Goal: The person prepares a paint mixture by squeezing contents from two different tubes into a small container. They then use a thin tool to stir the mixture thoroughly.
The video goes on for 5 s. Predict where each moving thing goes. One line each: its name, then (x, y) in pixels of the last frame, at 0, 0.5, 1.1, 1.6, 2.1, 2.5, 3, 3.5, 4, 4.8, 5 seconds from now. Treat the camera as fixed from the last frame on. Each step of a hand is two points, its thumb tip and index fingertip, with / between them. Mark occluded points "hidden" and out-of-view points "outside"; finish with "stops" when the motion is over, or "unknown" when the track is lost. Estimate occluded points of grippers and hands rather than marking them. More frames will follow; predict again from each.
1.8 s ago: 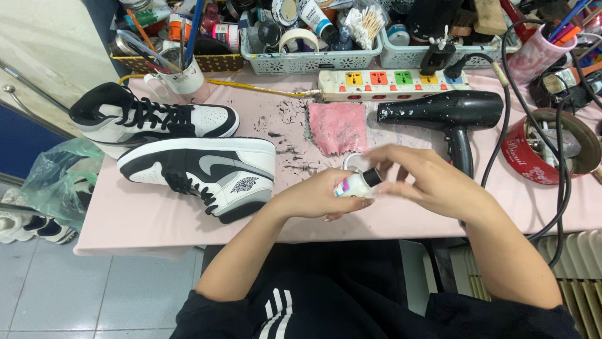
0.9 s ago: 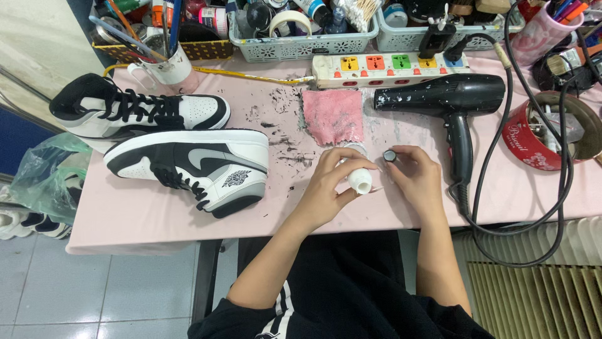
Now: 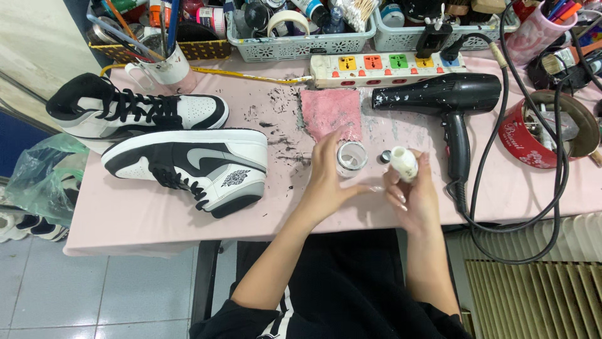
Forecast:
small white paint bottle: (404, 163) (409, 143) (440, 155) (425, 147) (396, 113) (381, 105) (378, 106) (377, 107) (379, 111) (376, 114) (374, 117)
small clear mixing jar: (351, 158) (359, 162) (361, 181) (360, 170) (342, 120) (334, 104) (331, 98) (328, 99) (327, 101) stops
left hand: (372, 192)/(338, 131) (371, 181)/(353, 142) (380, 207)/(365, 157) (377, 196)/(360, 149) (355, 158)/(340, 119) (348, 148)/(334, 112) stops
right hand: (428, 155)/(400, 163) (402, 138)/(409, 132) (428, 150)/(439, 146) (409, 146)/(425, 138) (380, 110)/(396, 104) (367, 99)/(378, 97) (377, 97)/(375, 100) (364, 106)/(379, 93) (372, 104)/(379, 99) (369, 112)/(379, 105) (366, 118)/(377, 108)

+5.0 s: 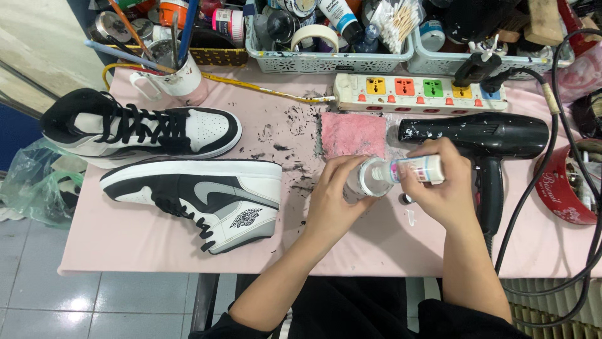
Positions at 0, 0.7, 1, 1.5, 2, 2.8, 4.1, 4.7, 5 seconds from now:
small white paint bottle: (411, 170) (418, 170) (430, 176) (437, 185) (422, 171) (415, 177) (409, 193) (366, 184) (373, 196)
black bottle cap: (405, 199) (405, 199) (405, 199) (405, 199) (405, 199) (405, 199) (405, 199) (405, 199) (417, 199)
small clear mixing jar: (370, 179) (370, 180) (370, 180) (370, 181) (371, 180) (370, 181) (340, 194) stops
left hand: (376, 199)/(364, 159) (376, 199)/(363, 159) (376, 200)/(363, 158) (375, 200)/(364, 160) (375, 201)/(364, 160) (370, 203)/(362, 161) (356, 229)/(308, 165) (375, 201)/(366, 182) (382, 213)/(368, 186)
right hand: (402, 169)/(416, 161) (412, 162)/(422, 159) (428, 164)/(442, 160) (432, 172)/(448, 167) (420, 160)/(427, 164) (419, 168)/(417, 168) (412, 183)/(403, 218) (415, 200)/(435, 192) (407, 207)/(428, 198)

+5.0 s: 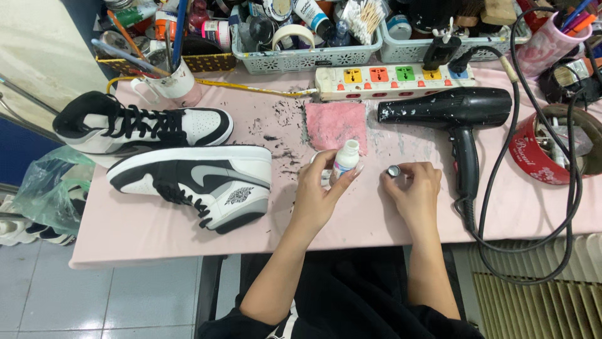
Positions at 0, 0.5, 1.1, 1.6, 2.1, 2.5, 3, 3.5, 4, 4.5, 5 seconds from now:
small white paint bottle: (346, 161) (347, 184) (343, 188) (343, 196) (337, 195) (335, 186) (319, 110) (289, 38) (238, 37) stops
black bottle cap: (394, 171) (375, 187) (373, 187) (369, 193) (361, 191) (361, 181) (338, 99) (299, 16) (261, 19) (231, 21) (231, 22)
small clear mixing jar: (322, 169) (322, 169) (322, 169) (322, 169) (322, 169) (322, 169) (322, 169) (311, 162) (210, 120) (198, 119) (196, 121)
left hand: (354, 174)/(341, 153) (356, 201)/(347, 176) (354, 212)/(345, 180) (355, 216)/(345, 188) (342, 201)/(341, 194) (340, 196)/(340, 184) (322, 172)/(285, 121) (322, 182)/(294, 129) (229, 139)/(186, 92) (220, 134)/(172, 93) (218, 136)/(168, 94)
right hand: (385, 179)/(402, 169) (376, 199)/(378, 178) (371, 200)/(371, 179) (374, 180)/(376, 189) (366, 190)/(367, 189) (361, 192)/(355, 172) (334, 108)/(336, 97) (288, 26)/(288, 8) (229, 34)/(223, 23) (224, 30)/(223, 20) (200, 52)/(195, 24)

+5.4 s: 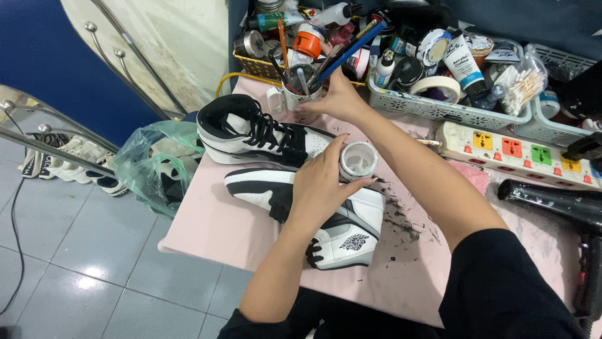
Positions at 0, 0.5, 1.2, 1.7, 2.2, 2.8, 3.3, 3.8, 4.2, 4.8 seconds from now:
small clear mixing jar: (358, 162) (360, 161) (393, 175) (445, 194) (438, 179) stops
white mug of paintbrushes: (302, 94) (350, 89) (408, 136) (408, 142) stops
thin clear-handled brush: hidden hidden hidden hidden hidden hidden hidden hidden (426, 100) (484, 96)
left hand: (370, 182)/(342, 135) (373, 182)/(347, 135) (408, 207)/(392, 151) (457, 218)/(435, 167) (450, 196)/(430, 162) stops
right hand: (300, 110)/(322, 44) (351, 104)/(381, 40) (425, 161)/(444, 98) (417, 113)/(423, 90) (395, 124)/(420, 96) (412, 115)/(418, 85) (432, 83)/(453, 62) (423, 80)/(428, 58) (417, 88)/(418, 85) (516, 49)/(512, 58)

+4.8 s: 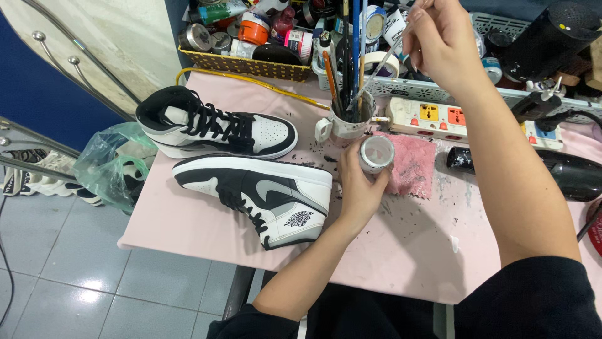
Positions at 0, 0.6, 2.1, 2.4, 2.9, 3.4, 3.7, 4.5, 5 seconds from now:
small clear mixing jar: (376, 154) (370, 154) (397, 171) (398, 168) (376, 158) (369, 156) (369, 156) (366, 155) (360, 155)
thin clear-handled brush: (383, 62) hidden (469, 153) (475, 154) (440, 182) (419, 177) stops
large black-handled paintbrush: hidden hidden hidden hidden (347, 59) (347, 59) (343, 52) (381, 52) (435, 63)
left hand: (386, 169)/(363, 138) (384, 168)/(360, 140) (407, 189)/(390, 155) (405, 181)/(395, 149) (390, 171)/(361, 144) (385, 164)/(355, 142) (386, 164)/(356, 142) (382, 162)/(353, 141) (378, 160)/(347, 142)
right hand: (416, 11)/(415, 21) (497, 63)/(499, 68) (509, 153)/(510, 157) (505, 159)/(496, 155) (465, 194)/(461, 182) (352, 70)/(355, 48) (336, 51)/(349, 41) (366, 65)/(377, 71) (427, 47)/(437, 70)

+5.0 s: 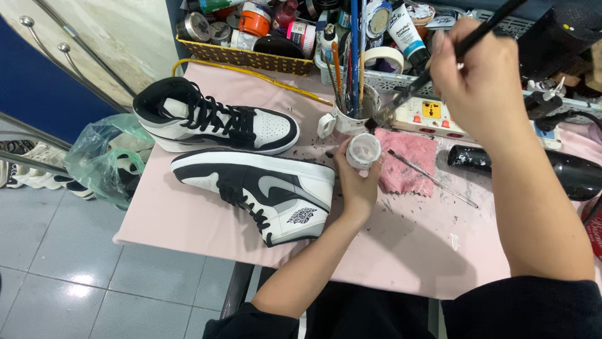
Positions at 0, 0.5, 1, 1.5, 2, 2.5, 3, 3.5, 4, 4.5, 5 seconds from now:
small clear mixing jar: (363, 152) (364, 152) (367, 153) (363, 152) (366, 154) (368, 153) (365, 152) (365, 150) (367, 151) (379, 154) (393, 158)
large black-handled paintbrush: (450, 58) (461, 61) (402, 53) (444, 69) (437, 51) (438, 46) (445, 72) (387, 57) (448, 74) (405, 49) (368, 51)
left hand: (381, 157)/(351, 138) (379, 160)/(351, 137) (382, 159)/(353, 139) (379, 160)/(351, 140) (382, 161)/(352, 140) (386, 159)/(355, 140) (382, 160)/(351, 141) (383, 156)/(352, 140) (384, 159)/(352, 138) (392, 162)/(365, 137) (401, 169)/(381, 144)
right hand: (441, 42)/(449, 66) (448, 47)/(449, 74) (382, 59)/(389, 65) (420, 62)/(429, 80) (424, 42)/(429, 58) (426, 36)/(434, 57) (420, 70)/(430, 86) (373, 67)/(383, 71) (414, 78)/(425, 92) (389, 46)/(407, 54) (448, 112)/(454, 110)

